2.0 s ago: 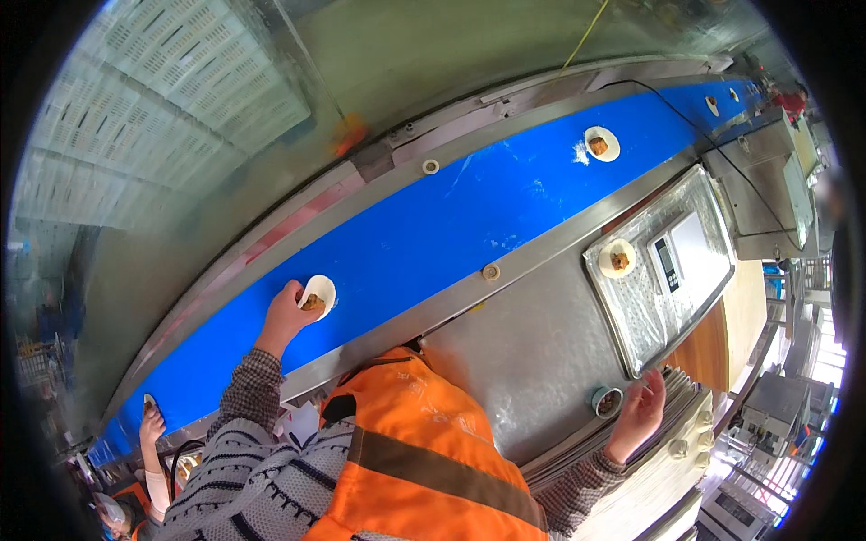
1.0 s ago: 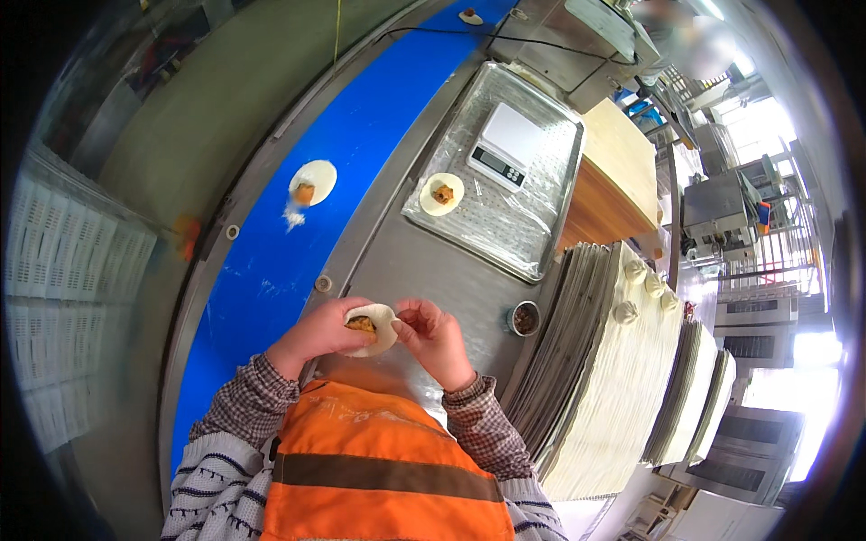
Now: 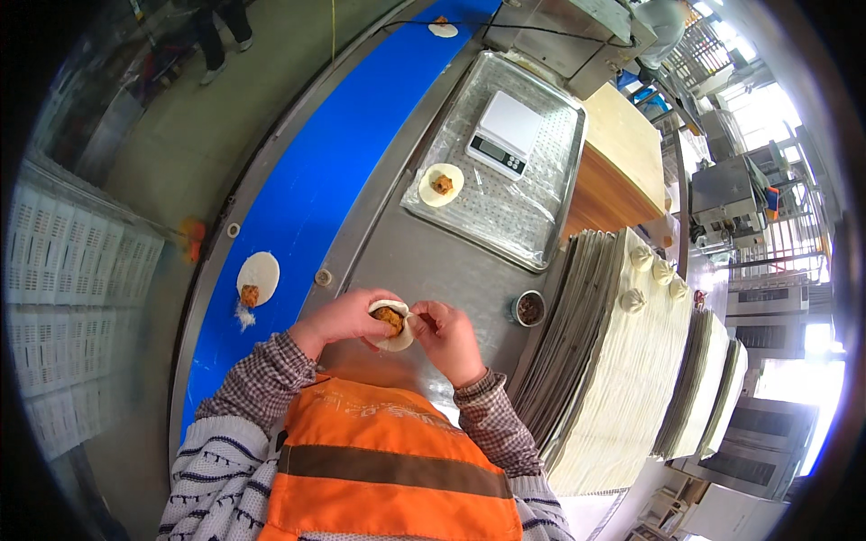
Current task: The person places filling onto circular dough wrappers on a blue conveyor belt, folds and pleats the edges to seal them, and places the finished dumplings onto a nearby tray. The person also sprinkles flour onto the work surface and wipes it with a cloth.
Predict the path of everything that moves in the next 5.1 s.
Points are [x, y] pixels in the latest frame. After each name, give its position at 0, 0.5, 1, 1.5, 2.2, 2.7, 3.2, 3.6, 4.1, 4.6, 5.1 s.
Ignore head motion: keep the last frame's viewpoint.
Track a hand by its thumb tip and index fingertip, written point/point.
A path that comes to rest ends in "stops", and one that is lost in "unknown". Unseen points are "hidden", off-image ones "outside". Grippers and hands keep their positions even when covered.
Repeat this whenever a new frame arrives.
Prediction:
dough wrapper with filling (bun): [390, 325] [391, 317] [389, 327] [390, 333] [400, 333] [409, 333] [412, 316] [408, 328] [408, 332] stops
left hand: [396, 332]/[404, 308] [394, 321]/[402, 299] [395, 333]/[405, 317] [392, 338]/[401, 326] [403, 336]/[413, 328] [410, 330]/[422, 323] [400, 292]/[418, 300] [402, 290]/[419, 318] [406, 302]/[422, 313] [407, 301]/[421, 326] [411, 298]/[420, 322]
right hand: [416, 320]/[416, 313] [415, 323]/[414, 320] [412, 332]/[415, 320] [411, 338]/[417, 323] [419, 344]/[422, 330] [418, 343]/[423, 329] [427, 331]/[434, 321] [424, 339]/[430, 326] [422, 340]/[426, 333] [422, 347]/[427, 334] [421, 348]/[425, 336]

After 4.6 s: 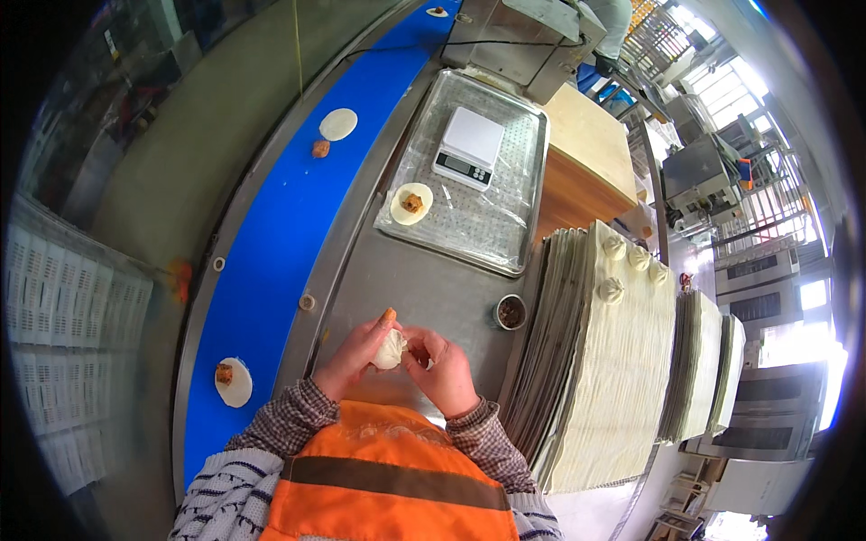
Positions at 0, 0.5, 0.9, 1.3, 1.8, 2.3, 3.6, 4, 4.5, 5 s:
dough wrapper with filling (bun): [390, 349] [388, 348] [392, 347] [396, 363] [417, 344] [430, 340] [448, 345] [452, 342] [577, 337] [633, 313]
left hand: [386, 313]/[402, 337] [389, 311]/[401, 333] [397, 313]/[408, 330] [412, 331]/[417, 349] [425, 308]/[435, 327] [437, 302]/[448, 320] [468, 306]/[470, 335] [471, 299]/[482, 327] [486, 283]/[502, 296] [347, 263]/[360, 275]
right hand: [405, 356]/[408, 343] [404, 357]/[405, 344] [402, 358]/[406, 342] [415, 374]/[415, 363] [501, 323]/[508, 317] [508, 318]/[510, 316] [472, 361]/[477, 346] [475, 368]/[508, 328] [585, 345]/[603, 320] [629, 305]/[649, 295]

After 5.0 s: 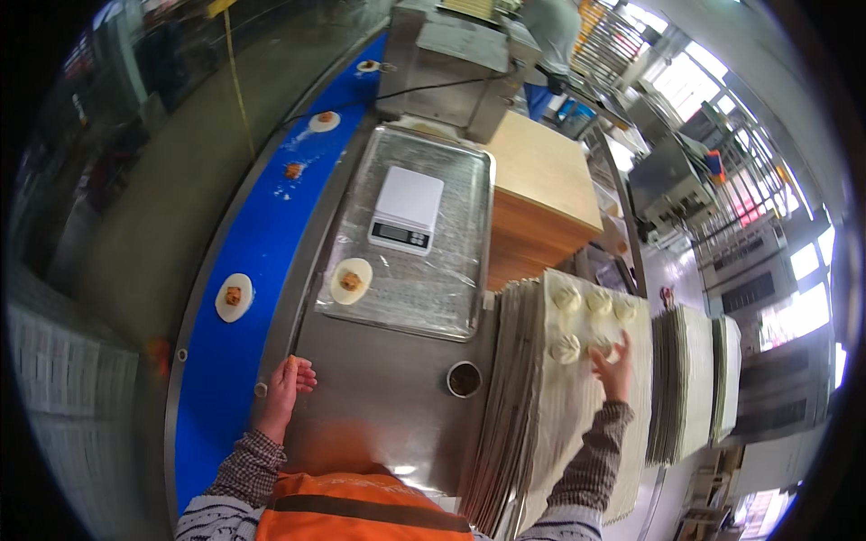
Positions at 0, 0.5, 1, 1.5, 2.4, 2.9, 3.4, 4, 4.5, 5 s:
plastic-lined metal tray: [410, 233] [410, 233] [415, 233] [412, 230] [411, 220] [411, 220] [402, 228] [415, 221] [405, 241] [400, 251]
left hand: [290, 358]/[307, 366] [329, 329]/[329, 325] [329, 315]/[329, 314] [327, 323]/[327, 325] [325, 345]/[323, 355] [329, 332]/[327, 344] [330, 333]/[327, 338] [339, 286]/[341, 292] [335, 277]/[340, 278] [335, 274]/[339, 277]
right hand: [596, 351]/[619, 334] [493, 267]/[506, 256] [488, 268]/[486, 276] [491, 267]/[494, 269] [445, 126]/[459, 121] [431, 120]/[437, 112] [463, 125]/[461, 126] [414, 275]/[408, 278] [394, 350]/[389, 343] [376, 411]/[367, 406]

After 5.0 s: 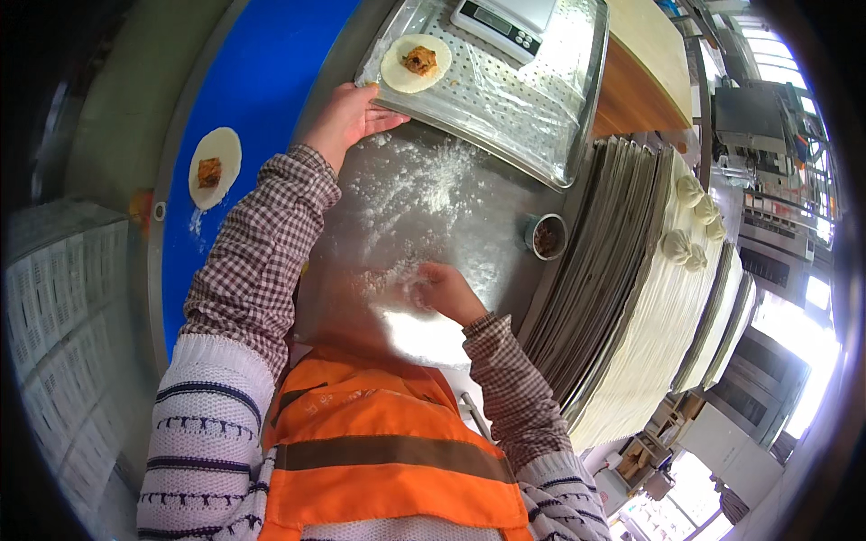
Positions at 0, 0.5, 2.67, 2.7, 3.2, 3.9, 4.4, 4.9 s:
round dough wrapper with filling: hidden hidden [234, 119] [234, 119] [234, 119] [217, 286] [209, 350] [348, 243]
left hand: [379, 82]/[382, 88] [379, 84]/[386, 89] [368, 102]/[378, 112] [368, 104]/[379, 114] [365, 190]/[368, 182] [216, 283]/[199, 289] [212, 339]/[197, 327] [351, 235]/[354, 216]
right hand: [415, 287]/[403, 278] [395, 332]/[382, 321] [402, 300]/[389, 268] [409, 287]/[398, 256] [453, 257]/[446, 235] [427, 251]/[422, 229] [419, 250]/[417, 227] [436, 251]/[431, 231]

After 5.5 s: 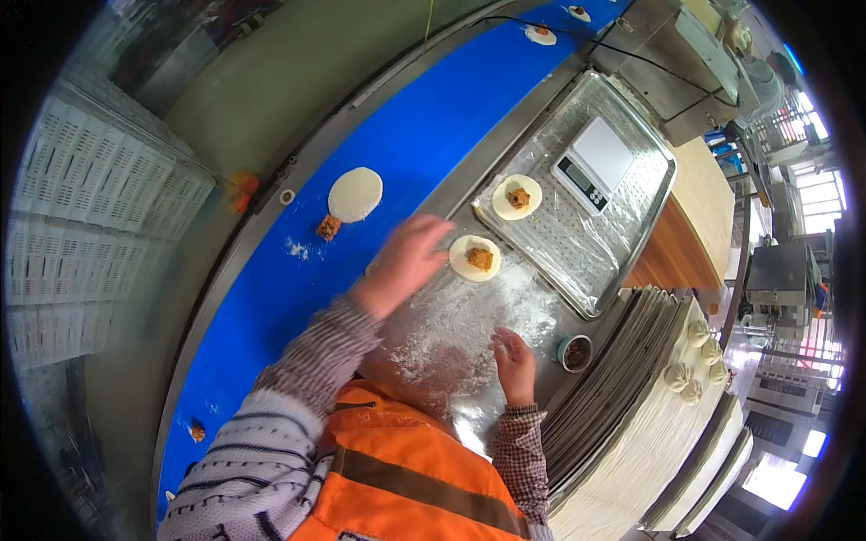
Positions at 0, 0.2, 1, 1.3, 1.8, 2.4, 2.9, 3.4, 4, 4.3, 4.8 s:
round dough wrapper: [355, 195] [355, 195] [264, 296] [248, 323] [250, 346] [439, 289] stops
lump of orange filling: [329, 227] [312, 251] [276, 298] [258, 326] [249, 344] [437, 289] stops
round dough wrapper with filling: [540, 35] [540, 35] [540, 35] [540, 35] [540, 35] [540, 35] [374, 168] [329, 212] [448, 279] [515, 285] [514, 290]
round dough wrapper with filling: [579, 14] [579, 14] [579, 14] [579, 14] [579, 14] [579, 14] [579, 14] [579, 14] [579, 14] [579, 14] [368, 187]
left hand: [436, 253]/[442, 222] [311, 268]/[310, 240] [276, 308]/[265, 299] [261, 330]/[250, 319] [241, 348]/[244, 331] [426, 288]/[433, 271] [361, 172]/[345, 187] [339, 218]/[320, 224] [431, 280]/[431, 258] [510, 300]/[501, 274] [352, 204]/[339, 201]
right hand: [494, 346]/[497, 331] [462, 335]/[461, 320] [331, 306]/[332, 285] [276, 309]/[279, 295] [293, 330]/[293, 318] [456, 304]/[459, 296] [418, 183]/[425, 170] [342, 215]/[353, 205] [465, 283]/[459, 263] [525, 290]/[529, 273] [391, 182]/[394, 167]

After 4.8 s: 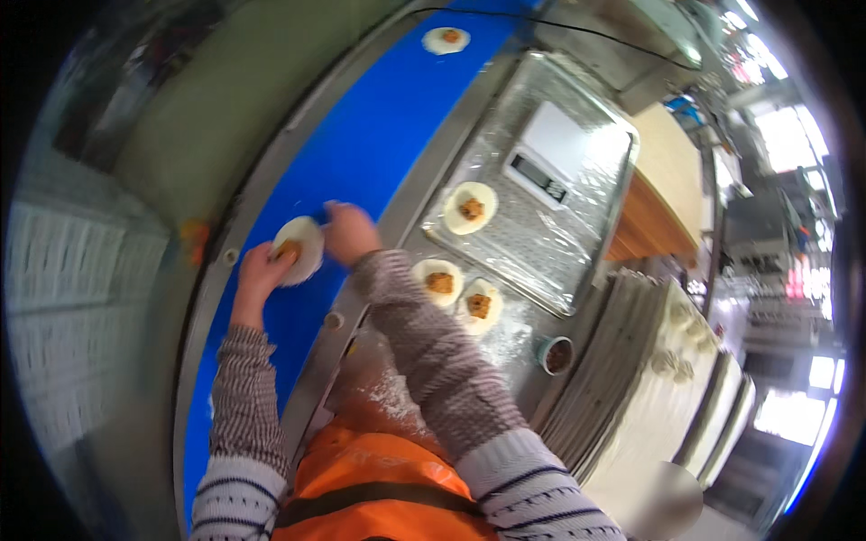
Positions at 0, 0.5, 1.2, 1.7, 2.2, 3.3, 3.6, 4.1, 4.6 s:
plastic-lined metal tray: [536, 183] [536, 183] [536, 183] [534, 173] [530, 174] [535, 172] [538, 169] [528, 166] [528, 166]
white digital scale: [549, 154] [549, 154] [549, 154] [541, 143] [539, 144] [538, 138] [539, 136] [532, 105] [527, 101]
round dough wrapper with filling: [296, 250] [262, 317] [503, 232] [504, 221] stops
left hand: [294, 253]/[282, 251] [273, 318]/[257, 306] [488, 234]/[477, 206] [448, 248]/[448, 248] [438, 243]/[438, 239] [445, 237]/[450, 231] [451, 234]/[454, 226] [424, 258]/[424, 239] [298, 237]/[269, 230]
right hand: [327, 224]/[328, 205] [279, 295]/[282, 286] [532, 230]/[538, 217] [590, 248]/[590, 251] [584, 249]/[584, 251] [592, 240]/[593, 238] [589, 225]/[615, 213] [529, 156]/[554, 135] [459, 156]/[461, 138]

